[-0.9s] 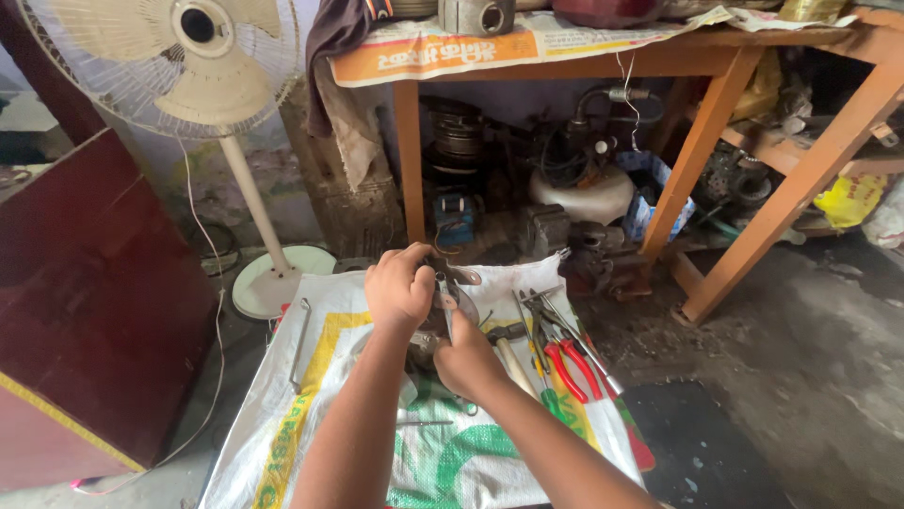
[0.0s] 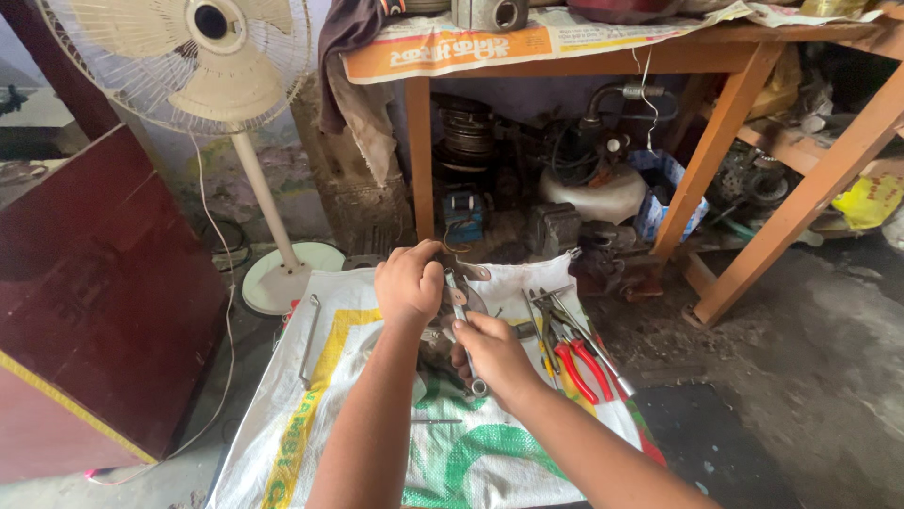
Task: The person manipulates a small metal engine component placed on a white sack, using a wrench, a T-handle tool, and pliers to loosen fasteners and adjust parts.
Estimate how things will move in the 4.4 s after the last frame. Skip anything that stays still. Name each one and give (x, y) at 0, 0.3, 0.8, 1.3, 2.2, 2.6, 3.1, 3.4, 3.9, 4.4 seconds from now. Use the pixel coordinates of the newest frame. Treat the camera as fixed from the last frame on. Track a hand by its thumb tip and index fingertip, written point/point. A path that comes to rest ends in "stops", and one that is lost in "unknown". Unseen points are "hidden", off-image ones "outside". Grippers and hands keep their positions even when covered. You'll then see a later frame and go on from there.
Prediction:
silver metal wrench: (463, 328) (498, 315) (506, 308) (506, 307) (481, 316) (460, 329) (466, 329) (465, 327) (501, 315) (506, 313)
right hand: (458, 326)/(448, 335) (498, 316)/(482, 323) (502, 307)/(519, 332) (497, 293)/(516, 339) (477, 304)/(479, 340) (453, 309)/(439, 338) (451, 320)/(459, 349) (448, 331)/(457, 352) (511, 313)/(501, 331) (514, 308)/(506, 326)

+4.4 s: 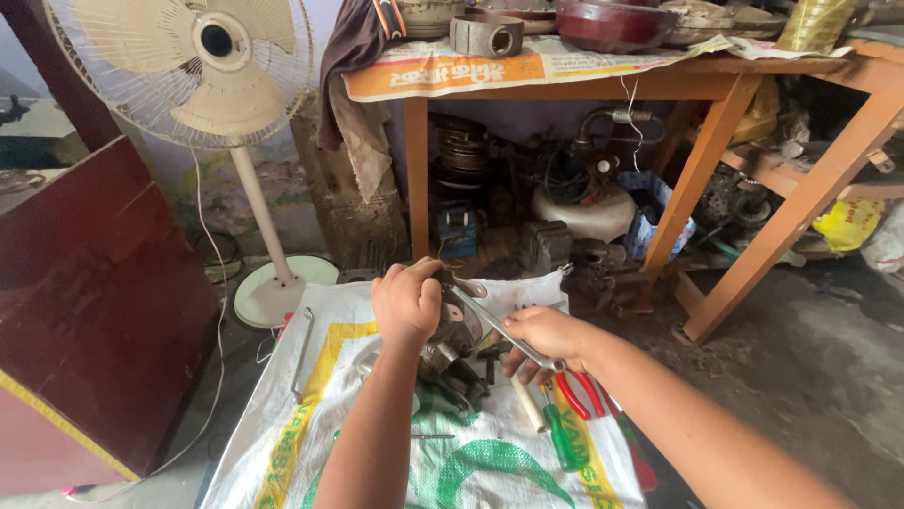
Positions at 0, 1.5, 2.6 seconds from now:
silver metal wrench: (501, 328) (463, 341) (464, 338)
right hand: (510, 324)/(501, 341) (455, 331)/(450, 360) (460, 332)/(453, 351)

